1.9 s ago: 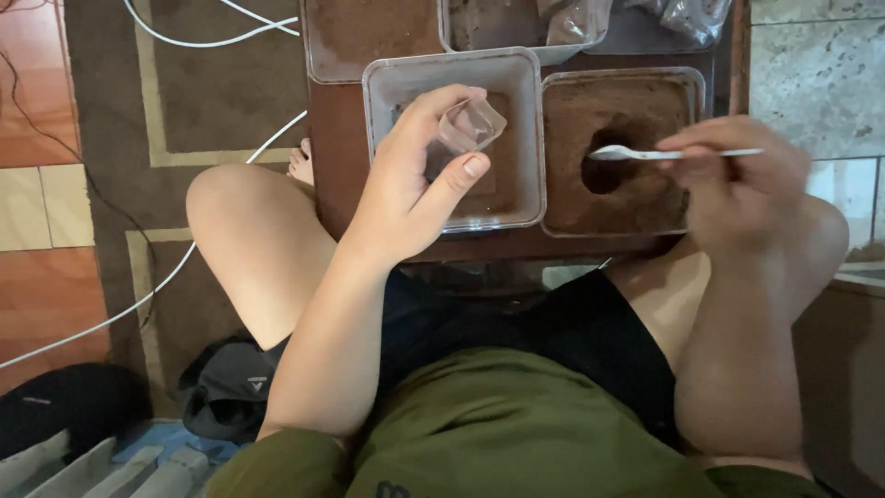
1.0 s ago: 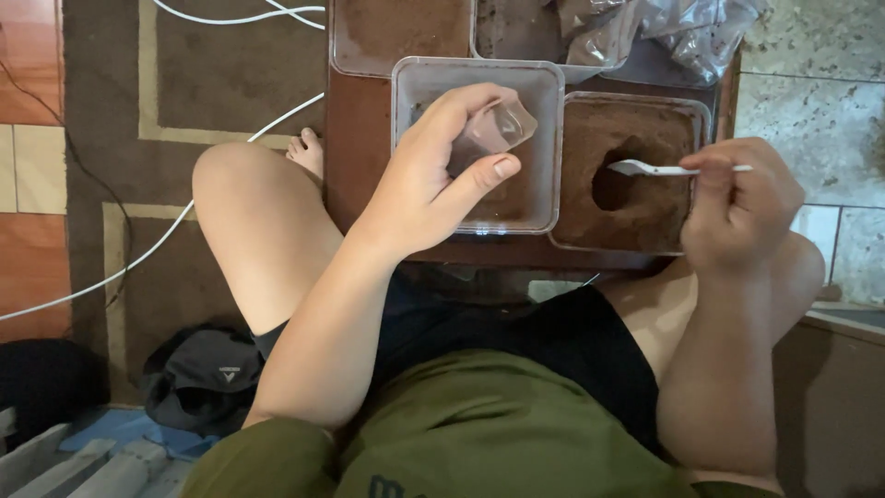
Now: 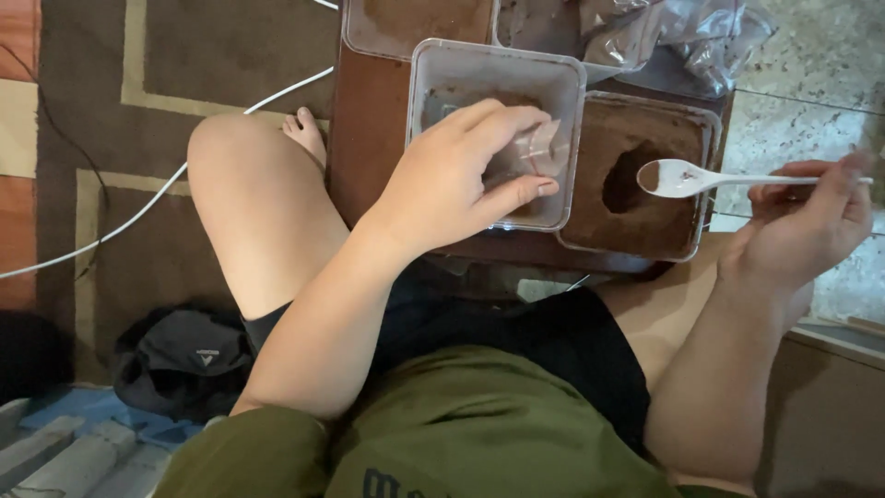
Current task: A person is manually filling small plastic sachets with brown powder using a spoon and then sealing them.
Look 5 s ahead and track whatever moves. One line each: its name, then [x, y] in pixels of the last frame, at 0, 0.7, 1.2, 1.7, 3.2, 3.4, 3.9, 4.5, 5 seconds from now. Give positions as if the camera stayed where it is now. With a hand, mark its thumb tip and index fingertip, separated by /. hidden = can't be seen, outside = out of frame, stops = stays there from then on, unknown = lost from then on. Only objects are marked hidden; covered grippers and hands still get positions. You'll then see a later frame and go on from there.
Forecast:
small clear plastic sachet: [532, 152] [558, 171] [558, 161] [519, 133] [562, 167] [557, 162] [546, 155] [561, 171] [561, 157]
white plastic spoon: [747, 178] [638, 224] [720, 197] [765, 182] [695, 211] [751, 182] [748, 176] [637, 223] [677, 187]
left hand: [551, 186]/[540, 125] [567, 203]/[568, 141] [563, 193]/[564, 130] [549, 164]/[551, 109] [568, 192]/[573, 138] [565, 187]/[567, 133] [554, 182]/[552, 130] [556, 199]/[566, 148] [564, 181]/[568, 130]
right hand: [861, 160]/[793, 178] [689, 260]/[657, 233] unknown

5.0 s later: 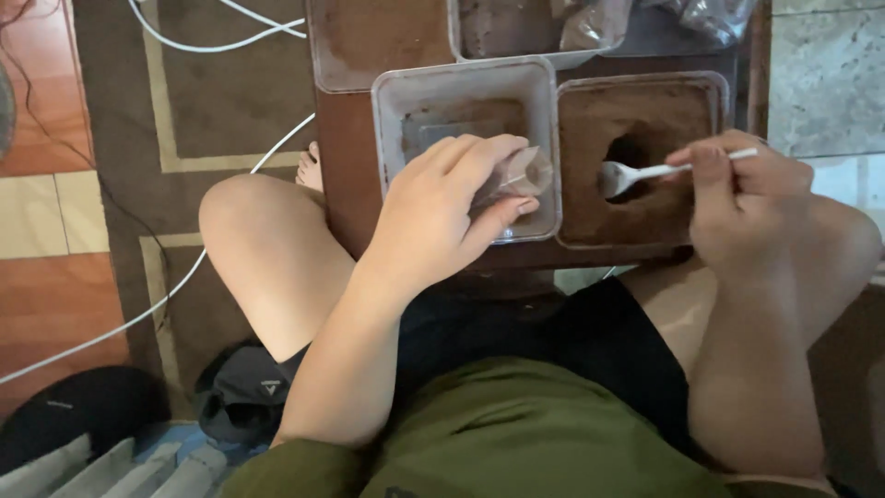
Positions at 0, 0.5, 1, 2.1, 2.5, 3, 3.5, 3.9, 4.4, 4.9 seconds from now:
white plastic spoon: [675, 167] [757, 151] [698, 196] [626, 204] [764, 162] [731, 143] [644, 190] [747, 158] [743, 142] [634, 195]
left hand: [528, 197]/[520, 145] [525, 204]/[512, 153] [528, 206]/[519, 156] [523, 210]/[516, 161] [523, 207]/[515, 158] [517, 206]/[506, 160] [521, 213]/[512, 162] [519, 208]/[510, 154] [520, 214]/[510, 165] [522, 216]/[513, 167]
right hand: [717, 139]/[694, 153] [882, 117]/[809, 143] [815, 238]/[750, 220] [709, 220]/[659, 213] outside/[821, 182] [817, 96]/[755, 133] [733, 191]/[684, 198] [818, 155]/[783, 177] [852, 101]/[770, 135] [735, 207]/[678, 205]

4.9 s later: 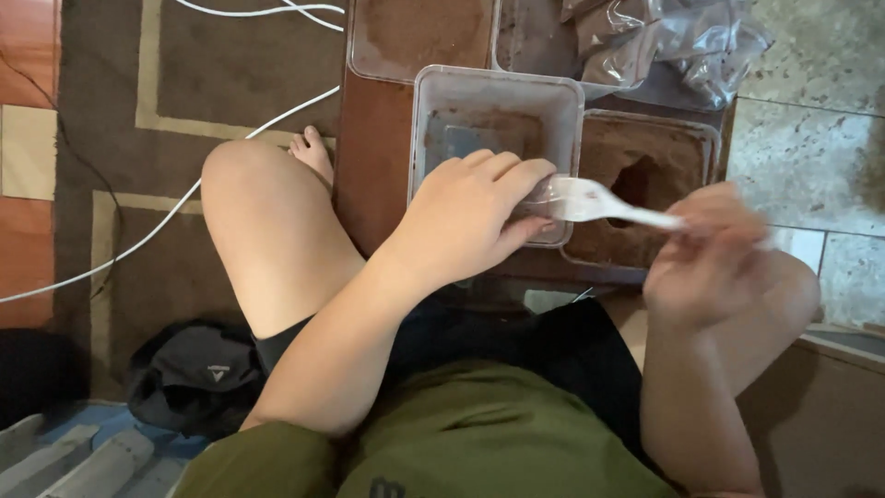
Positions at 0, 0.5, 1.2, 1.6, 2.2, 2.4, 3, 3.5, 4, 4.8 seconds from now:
small clear plastic sachet: [545, 198] [540, 189] [524, 175] [532, 182] [520, 171] [523, 174] [536, 185] stops
white plastic spoon: [653, 219] [710, 193] [745, 182] [595, 222] [716, 218] [676, 211] [701, 215] [736, 220] [731, 212] [728, 218]
left hand: [545, 223]/[545, 176] [543, 213]/[537, 166] [530, 208]/[526, 150] [528, 206]/[526, 152] [521, 202]/[518, 146] [524, 202]/[521, 149] [535, 213]/[529, 162] [533, 211]/[527, 159] [527, 207]/[522, 156] [534, 211]/[531, 160]
right hand: [743, 239]/[690, 233] [750, 188]/[720, 191] [858, 174]/[787, 187] [653, 230]/[610, 229] [761, 216]/[725, 214] [728, 188]/[683, 206] [810, 224]/[741, 228] [819, 249]/[765, 240] [827, 206]/[763, 212] [830, 254]/[778, 240]

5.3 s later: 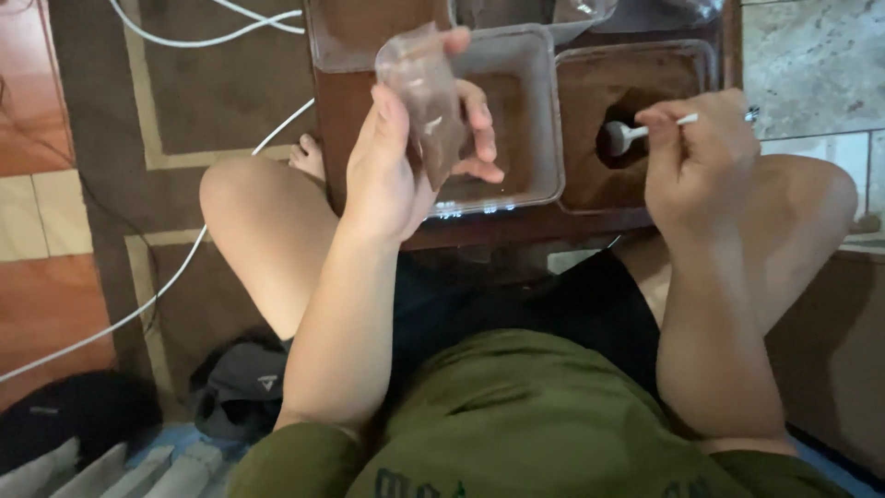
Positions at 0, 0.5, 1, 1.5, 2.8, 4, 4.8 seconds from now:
small clear plastic sachet: [426, 108] [408, 113] [436, 100] [483, 107] [572, 147] [587, 146] [575, 157]
left hand: [386, 96]/[464, 43] [378, 99]/[426, 78] [481, 143]/[469, 100] [528, 170]/[500, 90] [560, 185]/[553, 118] [573, 194]/[564, 129] [570, 174]/[565, 175]
right hand: [659, 107]/[647, 116] [749, 249]/[808, 237] [753, 384]/[741, 385] [653, 376]/[738, 319] [565, 198]/[586, 142] [577, 200]/[592, 154] [563, 192]/[585, 161]

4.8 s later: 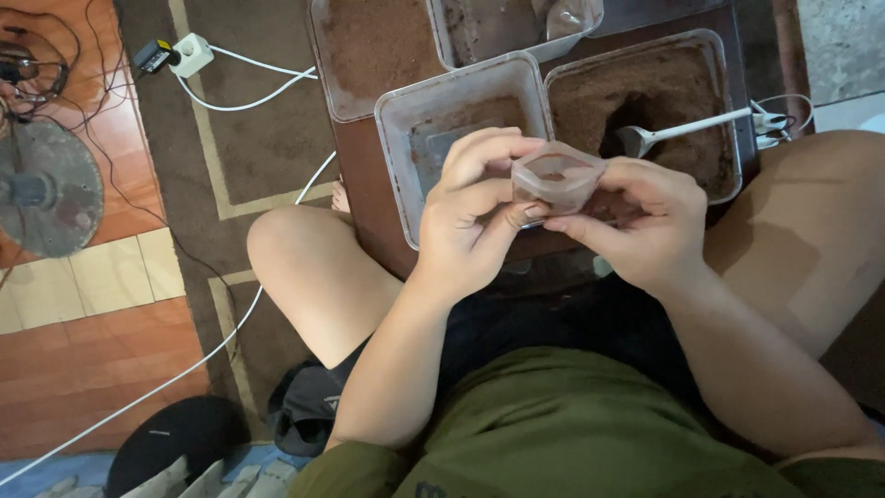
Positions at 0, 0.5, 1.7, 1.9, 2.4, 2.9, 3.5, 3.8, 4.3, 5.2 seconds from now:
small clear plastic sachet: [556, 181] [567, 199] [555, 249] [558, 261] [555, 254] [510, 218] [533, 236] [549, 261] [553, 277] [554, 275]
left hand: [547, 201]/[544, 201] [561, 225]/[547, 188] [564, 218]/[564, 195] [574, 234]/[567, 221] [567, 227]/[560, 223] [513, 179]/[524, 189] [536, 208]/[535, 216] [558, 231]/[544, 241] [569, 244]/[542, 249] [563, 243]/[561, 244]
right hand: [553, 214]/[571, 181] [561, 206]/[570, 159] [556, 232]/[553, 211] [560, 239]/[551, 217] [551, 243]/[556, 201] [558, 219]/[585, 173] [540, 257]/[556, 192] [525, 257]/[529, 239] [521, 251]/[526, 249] [533, 272]/[540, 231]

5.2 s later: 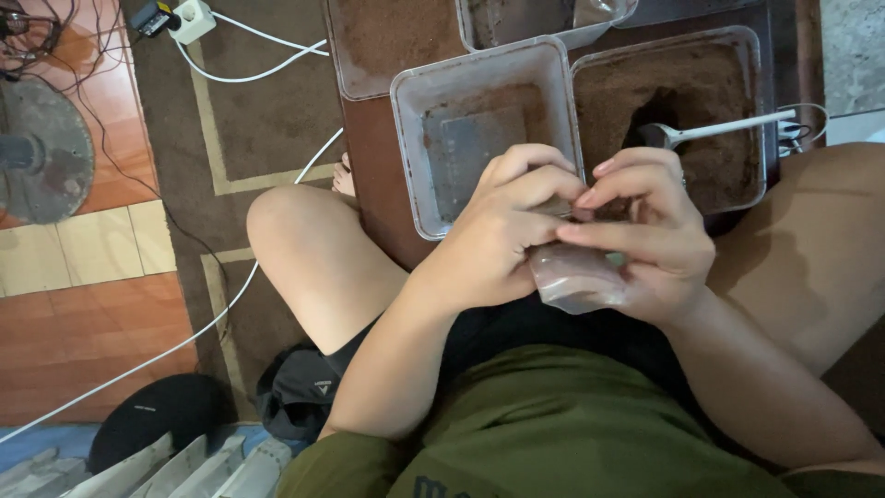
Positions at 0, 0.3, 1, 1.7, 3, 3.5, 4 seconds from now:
small clear plastic sachet: [575, 275] [565, 253] [571, 173] [605, 220] [573, 224] [567, 252] [573, 230]
left hand: [587, 242]/[584, 243] [593, 250]/[580, 239] [559, 199]/[555, 199] [546, 202]/[548, 179] [559, 199]/[554, 207] [562, 200]/[567, 210] [566, 211]/[572, 207]
right hand: [553, 271]/[563, 229] [579, 248]/[584, 221] [572, 229]/[578, 202] [572, 217]/[591, 190] [584, 230]/[607, 180] [575, 218]/[583, 196] [568, 215]/[587, 192]

